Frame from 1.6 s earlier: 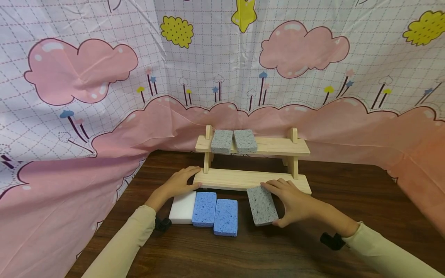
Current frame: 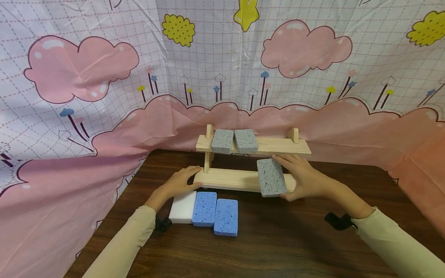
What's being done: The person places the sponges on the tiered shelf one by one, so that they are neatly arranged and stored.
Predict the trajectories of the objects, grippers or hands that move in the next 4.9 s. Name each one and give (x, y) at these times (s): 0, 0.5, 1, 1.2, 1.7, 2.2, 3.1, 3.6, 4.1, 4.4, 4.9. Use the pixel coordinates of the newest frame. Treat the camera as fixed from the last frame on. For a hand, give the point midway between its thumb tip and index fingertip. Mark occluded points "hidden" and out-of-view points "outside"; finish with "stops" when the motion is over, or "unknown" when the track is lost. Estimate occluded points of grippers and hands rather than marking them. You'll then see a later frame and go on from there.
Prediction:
gray speckled sponge: (272, 176) (276, 164) (277, 152) (277, 149) (276, 143) (276, 140) (275, 137) (273, 138) (270, 138) stops
right hand: (278, 174) (282, 163) (284, 153) (284, 150) (282, 143) (284, 141) (282, 137) (279, 138) (276, 138) stops

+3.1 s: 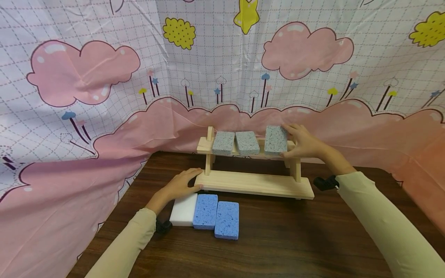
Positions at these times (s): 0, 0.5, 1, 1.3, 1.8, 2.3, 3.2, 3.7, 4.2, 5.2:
gray speckled sponge: (276, 139) (274, 140) (271, 140) (270, 142) stops
right hand: (283, 139) (281, 140) (277, 140) (276, 142) (276, 143) (276, 143) (276, 142) (274, 145) (273, 148) (275, 150)

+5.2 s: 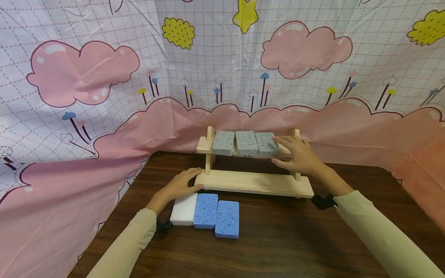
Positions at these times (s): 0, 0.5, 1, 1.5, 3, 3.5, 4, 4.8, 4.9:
right hand: (274, 149) (272, 155) (261, 168) (249, 186) (234, 215) stops

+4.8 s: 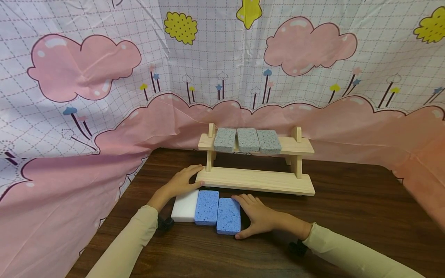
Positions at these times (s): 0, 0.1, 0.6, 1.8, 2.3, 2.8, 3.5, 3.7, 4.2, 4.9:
blue speckled sponge: (229, 215) (229, 215) (232, 217) (237, 217) (238, 212) (238, 205) (239, 192) (237, 189) (234, 182) (230, 177)
right hand: (235, 213) (235, 213) (238, 214) (243, 213) (244, 209) (245, 202) (245, 190) (245, 188) (241, 182) (237, 175)

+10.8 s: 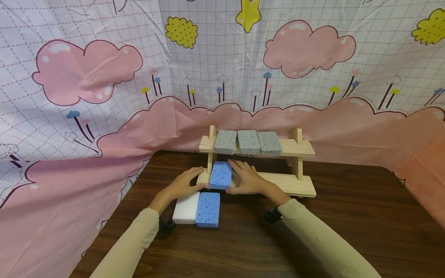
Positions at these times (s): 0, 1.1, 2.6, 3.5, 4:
right hand: (230, 173) (231, 184) (221, 207) (219, 208) (217, 207)

